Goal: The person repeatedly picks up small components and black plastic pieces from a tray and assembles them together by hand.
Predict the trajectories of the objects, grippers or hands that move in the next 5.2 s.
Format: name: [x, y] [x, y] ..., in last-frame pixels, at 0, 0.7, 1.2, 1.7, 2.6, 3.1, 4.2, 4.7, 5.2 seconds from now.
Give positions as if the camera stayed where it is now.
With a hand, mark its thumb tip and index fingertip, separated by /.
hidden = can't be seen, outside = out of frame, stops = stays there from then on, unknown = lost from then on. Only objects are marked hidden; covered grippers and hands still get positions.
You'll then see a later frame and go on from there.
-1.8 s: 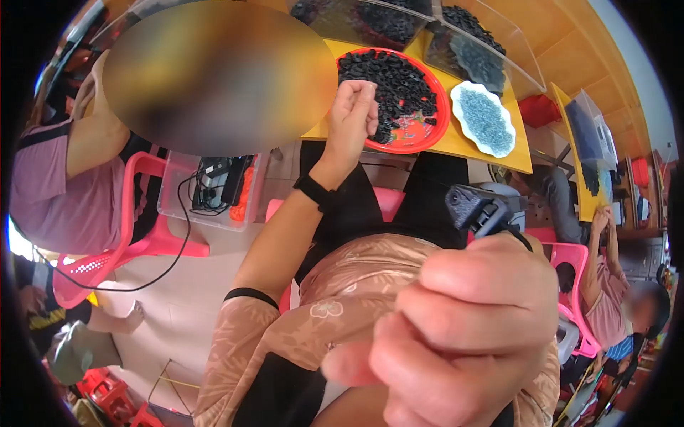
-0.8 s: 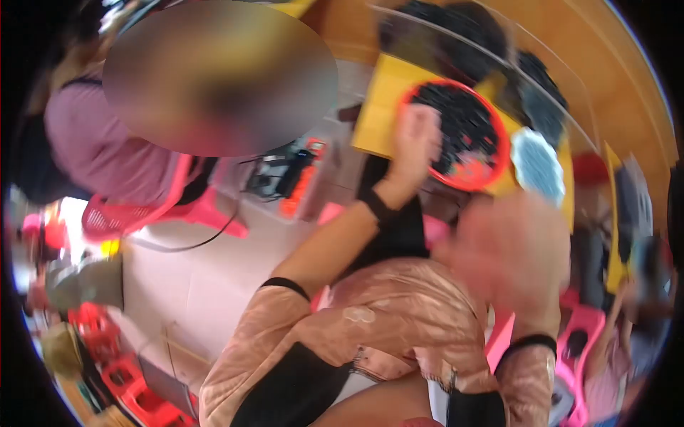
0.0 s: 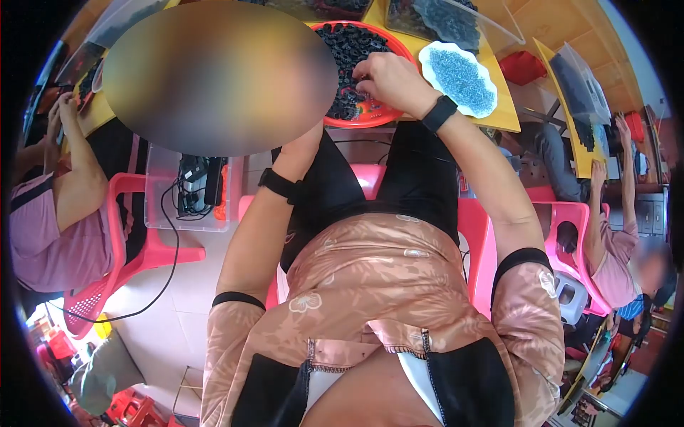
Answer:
small black plastic piece: hidden hidden hidden [336, 76] [361, 82] [359, 83] [359, 79] [340, 72] [323, 66]
left hand: [316, 67]/[314, 63] [331, 75]/[327, 67] [336, 75]/[341, 70] [334, 75]/[345, 65] [351, 83]/[361, 75] [352, 86]/[356, 71] [355, 88]/[352, 71] [357, 88]/[362, 85] [311, 64]/[320, 58]
right hand: [363, 83]/[361, 75] [358, 82]/[361, 77] [355, 79]/[357, 73] [378, 101]/[386, 95] [383, 81]/[376, 75] [382, 79]/[375, 56] [370, 89]/[368, 48] [376, 92]/[371, 71] [381, 102]/[384, 98]

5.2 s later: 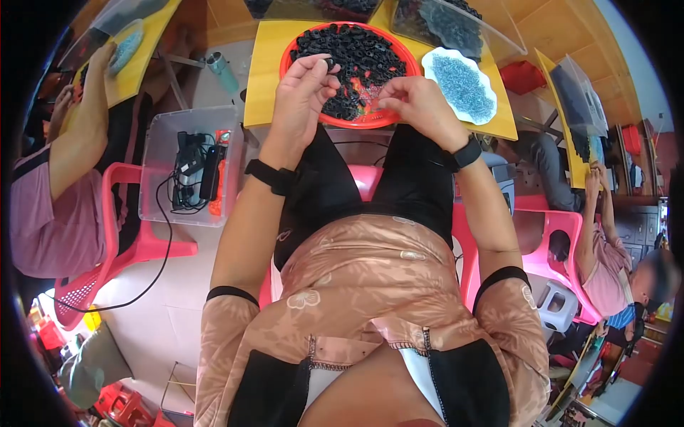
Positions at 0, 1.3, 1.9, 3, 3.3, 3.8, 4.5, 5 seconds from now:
small black plastic piece: [329, 65] [352, 83] [357, 89] [361, 96] [364, 102] [370, 99] [369, 100] [374, 107]
tiny metal spring: hidden [382, 72] [359, 80] [360, 87] [365, 92] [375, 94] hidden hidden
left hand: [318, 63]/[327, 58] [341, 75]/[355, 73] [346, 87]/[356, 87] [351, 90]/[361, 90] [357, 97]/[364, 94] [364, 103]/[367, 92] [363, 103]/[367, 92] [370, 109]/[373, 102]
right hand: [384, 104]/[387, 100] [389, 74]/[387, 70] [370, 92]/[369, 83] [373, 98]/[370, 82] [379, 103]/[378, 88] [385, 100]/[379, 97] [383, 107]/[377, 104] [390, 109]/[384, 109]

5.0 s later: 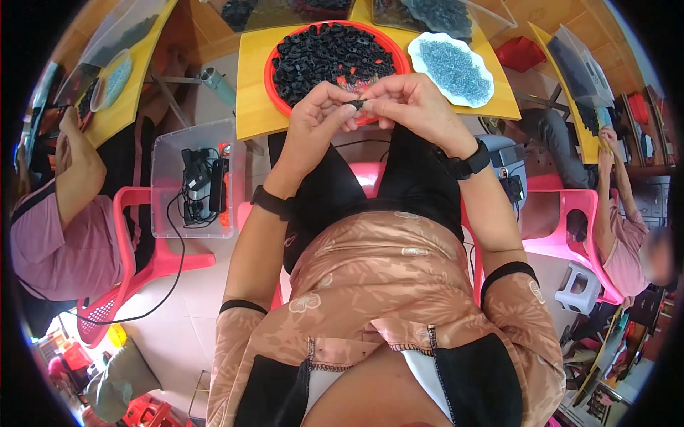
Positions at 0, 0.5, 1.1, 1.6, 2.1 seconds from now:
small black plastic piece: [356, 105] [356, 107] [364, 111] [373, 116] hidden
left hand: [352, 107]/[354, 100] [353, 110]/[353, 105] [359, 113]/[362, 103] [374, 121]/[375, 108] [323, 89]/[319, 78]
right hand: [371, 104]/[367, 105] [370, 106]/[368, 109] [379, 109]/[374, 109] [387, 113]/[386, 116] [405, 4]/[406, 5]

